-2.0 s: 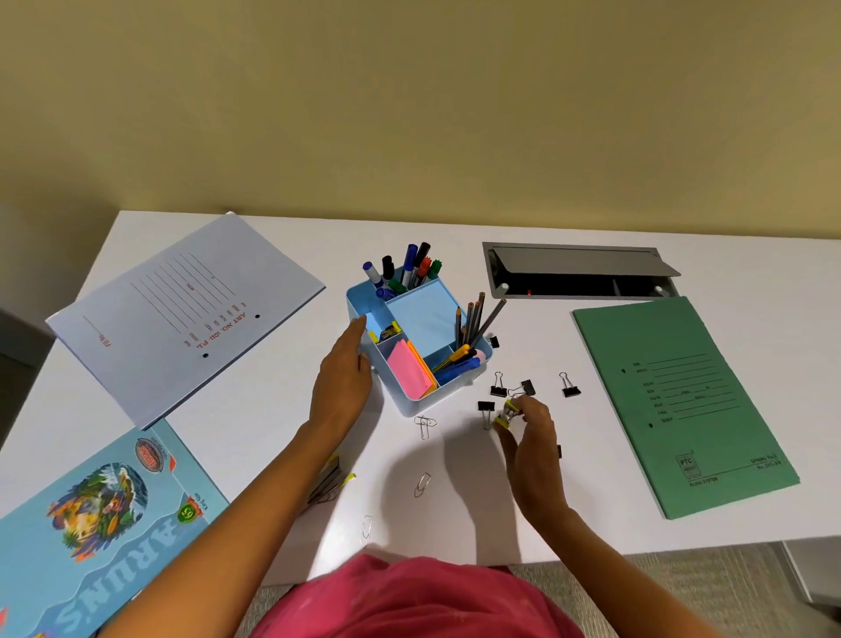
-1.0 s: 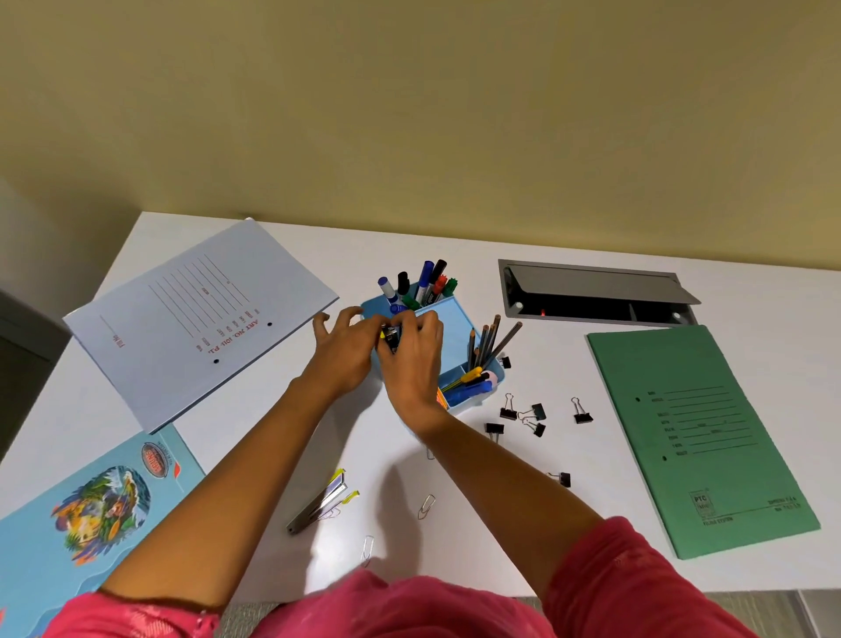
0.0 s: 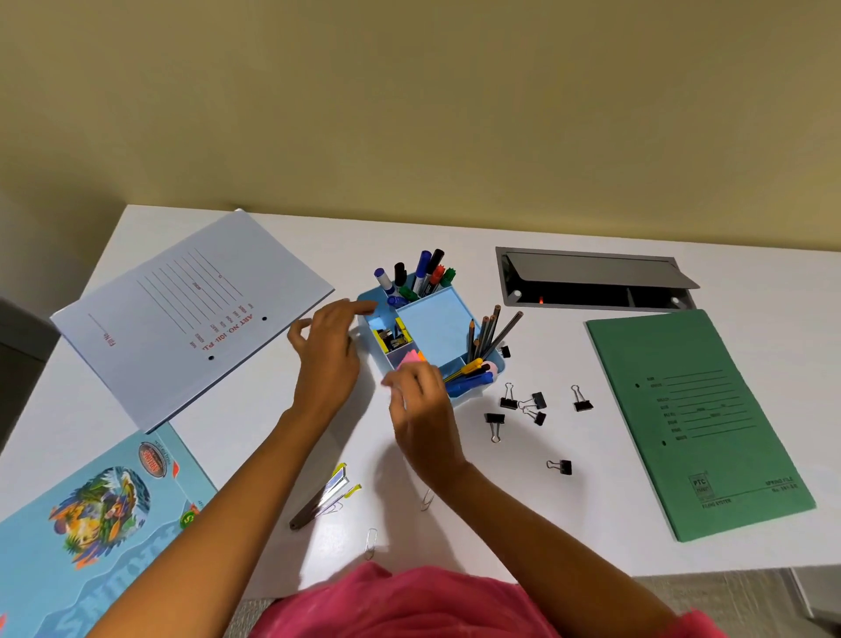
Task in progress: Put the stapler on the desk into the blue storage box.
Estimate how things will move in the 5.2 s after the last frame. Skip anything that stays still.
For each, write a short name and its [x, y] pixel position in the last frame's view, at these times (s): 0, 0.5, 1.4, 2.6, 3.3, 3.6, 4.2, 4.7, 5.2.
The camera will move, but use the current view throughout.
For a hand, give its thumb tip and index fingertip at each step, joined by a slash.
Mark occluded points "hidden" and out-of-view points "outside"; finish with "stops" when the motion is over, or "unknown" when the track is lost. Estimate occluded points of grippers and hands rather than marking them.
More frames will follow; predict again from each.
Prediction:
yellow and silver stapler: [325, 496] [320, 503] [393, 309] [383, 318] [389, 322] stops
left hand: [328, 343]/[368, 306] [288, 428]/[315, 392] [350, 291]/[373, 295] [360, 284]/[372, 299] [362, 329]/[381, 307] [362, 327]/[381, 307] [388, 311]/[384, 320] [385, 316]/[382, 312] [380, 315]/[373, 311]
right hand: [403, 382]/[390, 379] [352, 482]/[335, 469] [378, 306]/[390, 288] [434, 303]/[429, 283] [450, 329]/[446, 320] [444, 336]/[441, 329] [459, 340]/[453, 327] [458, 340]/[455, 330] [463, 348]/[460, 336]

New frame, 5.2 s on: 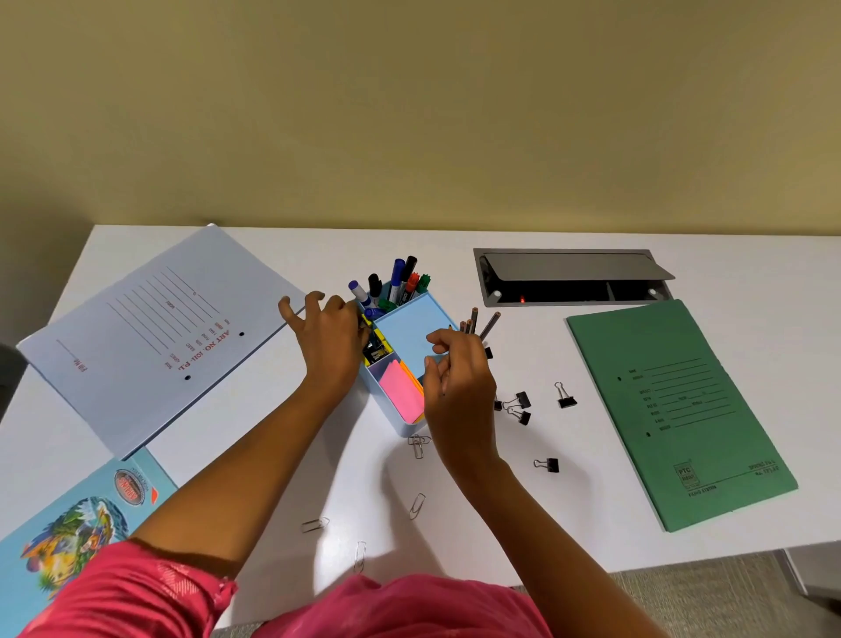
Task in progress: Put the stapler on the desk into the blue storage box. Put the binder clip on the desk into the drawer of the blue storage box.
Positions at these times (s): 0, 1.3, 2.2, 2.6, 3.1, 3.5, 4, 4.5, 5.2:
yellow and silver stapler: [368, 329] [335, 292] stops
blue storage box: [413, 341] [412, 349] [371, 358] [347, 351] [341, 344] stops
clear plastic drawer: hidden hidden hidden [368, 380] [368, 380] [353, 380] [372, 408] [383, 413] [375, 419]
black binder clip: [480, 424] [480, 424] [480, 424] [480, 424] [480, 424] [480, 424] [480, 424] [477, 421] [387, 392]
left hand: [357, 325]/[350, 321] [388, 373]/[354, 359] [306, 357]/[305, 337] [285, 328]/[294, 312] [281, 303]/[294, 297] [239, 377]/[243, 366] [330, 414]/[346, 422] [342, 416]/[356, 421] [343, 419]/[357, 425]
right hand: [438, 354]/[434, 342] [512, 373]/[511, 342] [423, 439]/[401, 430] [371, 457]/[344, 426] [370, 413]/[360, 397] [356, 400]/[355, 386] [377, 438]/[368, 425] [475, 438]/[475, 420] [389, 399]/[382, 384]

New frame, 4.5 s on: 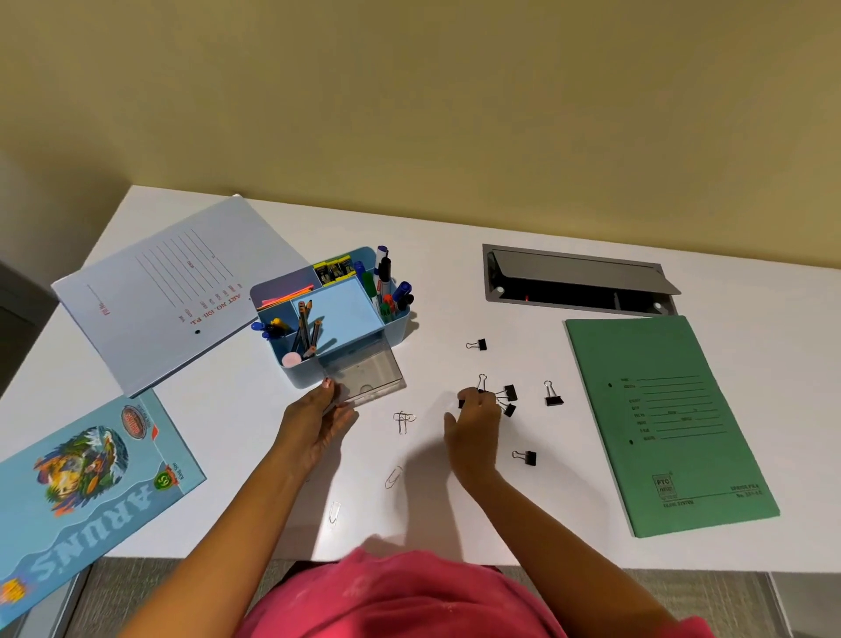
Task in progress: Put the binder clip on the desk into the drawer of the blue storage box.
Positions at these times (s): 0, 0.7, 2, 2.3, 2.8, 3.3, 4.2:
black binder clip: [461, 404] [375, 362] [346, 391] stops
black binder clip: [484, 387] [484, 387] [418, 349] [367, 369] [378, 378] stops
black binder clip: [509, 392] [509, 392] [509, 392] [509, 392] [497, 384] [485, 377] [372, 382]
right hand: [458, 421]/[460, 404] [378, 369]/[372, 354] [421, 352]/[419, 343] [364, 372]/[359, 353] [499, 389]/[482, 368] [497, 389]/[485, 373] [473, 389]/[457, 376]

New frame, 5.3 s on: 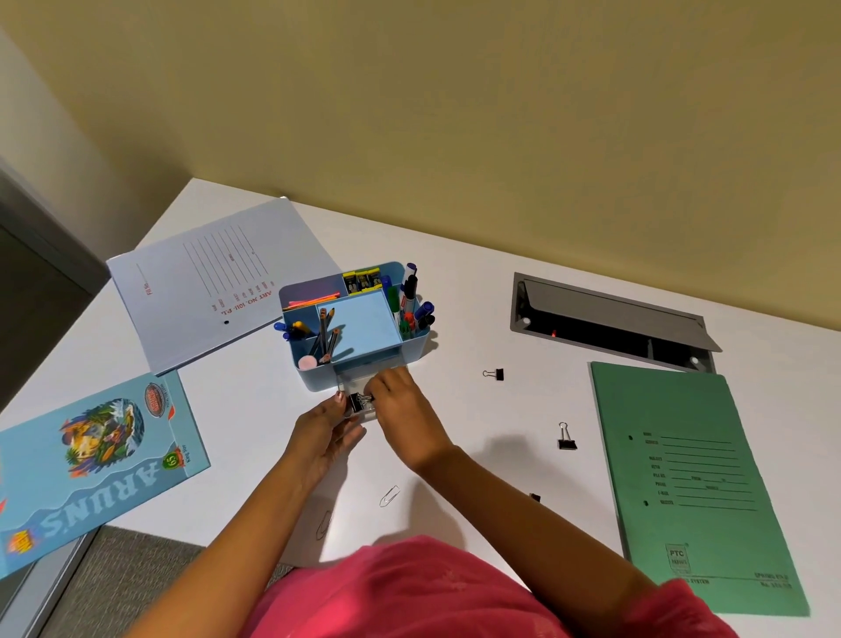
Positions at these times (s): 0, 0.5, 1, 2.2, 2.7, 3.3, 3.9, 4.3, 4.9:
clear plastic drawer: [360, 389] [377, 389] stops
black binder clip: [535, 497] [533, 497] [531, 497] [371, 391] [371, 391] hidden hidden hidden hidden
black binder clip: [566, 441] [566, 441] [566, 441] [566, 441] [560, 444] [391, 384] [369, 376] stops
black binder clip: [497, 374] [497, 374] [497, 374] [497, 374] [497, 374] [497, 374] [497, 374] [493, 386] [398, 383]
right hand: [379, 406]/[368, 383] [495, 451]/[489, 433] [533, 510]/[528, 491] [497, 421]/[486, 386] [559, 459]/[567, 449] [405, 394]/[391, 375] [467, 376]/[453, 356] [503, 394]/[495, 380] [405, 383]/[399, 373]

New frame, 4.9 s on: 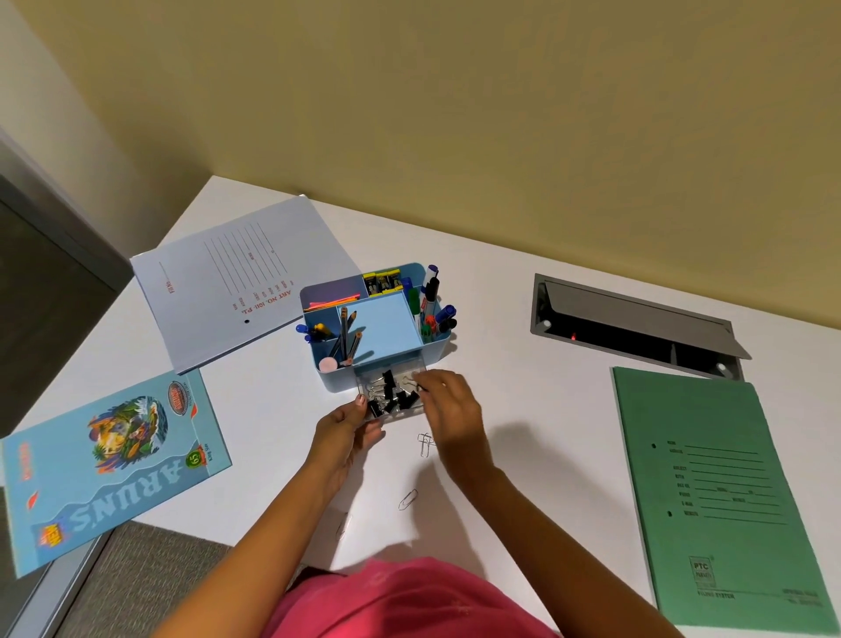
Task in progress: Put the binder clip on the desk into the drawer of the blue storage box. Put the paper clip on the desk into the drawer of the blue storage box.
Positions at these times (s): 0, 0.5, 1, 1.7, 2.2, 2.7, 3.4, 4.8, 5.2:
clear plastic drawer: [393, 391] [395, 391] [394, 390] [388, 366] stops
clear plastic drawer: hidden hidden hidden hidden [388, 371] [390, 392] stops
black binder clip: [419, 387] [402, 383] [402, 383] hidden hidden hidden hidden hidden hidden
small bunch of silver paper clips: [424, 446] [424, 446] [424, 446] [424, 446] hidden hidden [424, 446] [446, 425] [397, 396]
left hand: [365, 401]/[377, 407] [334, 398]/[366, 420] [336, 403]/[372, 417] [349, 382]/[368, 373] [302, 431]/[315, 416] [268, 466]/[289, 449] [264, 497]/[268, 485] [306, 489]/[306, 473] [307, 486]/[305, 471]
right hand: [427, 388]/[420, 378] [456, 412]/[456, 393] [428, 423]/[423, 414] [419, 382]/[412, 365] [410, 414]/[393, 359] [417, 417]/[394, 394] [434, 445]/[433, 441] [462, 437]/[454, 425] [408, 388]/[404, 378]

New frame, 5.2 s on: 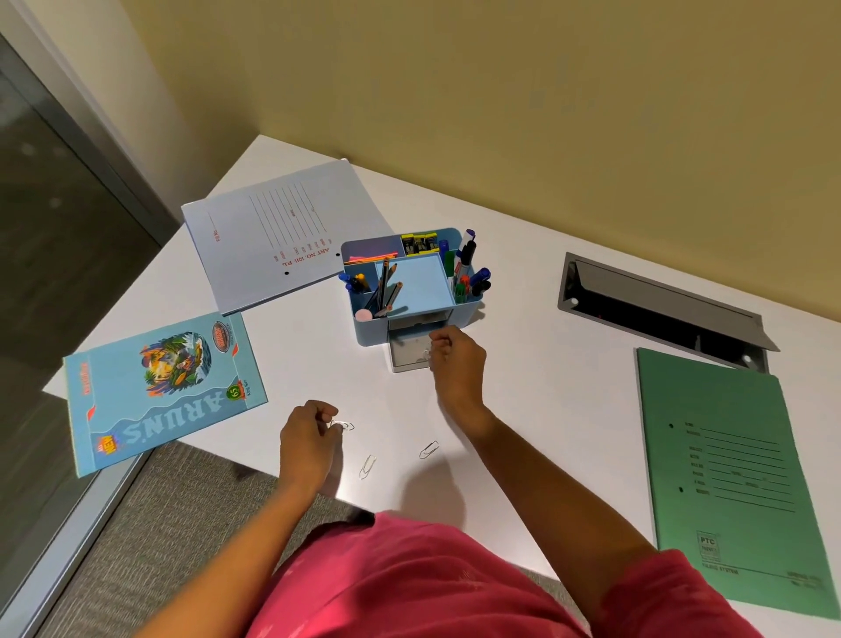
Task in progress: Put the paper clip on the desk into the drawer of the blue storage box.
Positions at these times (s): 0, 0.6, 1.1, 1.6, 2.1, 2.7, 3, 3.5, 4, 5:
silver paper clip: [470, 405] [476, 410] [458, 396] [433, 346] [430, 350] [430, 350] [430, 350] [430, 350] [430, 350] hidden
silver paper clip: [428, 450] [428, 450] [428, 450] [428, 450] [429, 449] [428, 415] [436, 358] [425, 360] hidden hidden
silver paper clip: [367, 467] [367, 467] [367, 467] [367, 467] [367, 467] [367, 467] [369, 461] [368, 451] [367, 440] [434, 344]
left hand: [337, 427]/[336, 414] [345, 429]/[340, 415] [342, 429]/[340, 415] [340, 429]/[339, 415] [341, 429]/[334, 421] [366, 461]/[356, 455] [367, 460]/[358, 461] [364, 460]/[369, 457] [349, 442]/[351, 448] [316, 421]/[317, 412]
right hand: [438, 345]/[435, 336] [478, 419]/[485, 414] [468, 391]/[471, 393] [434, 348]/[438, 333] [433, 447]/[432, 432] [444, 410]/[441, 414] [442, 362]/[440, 351] [466, 381]/[462, 369] [451, 425]/[439, 428] [450, 340]/[440, 329]

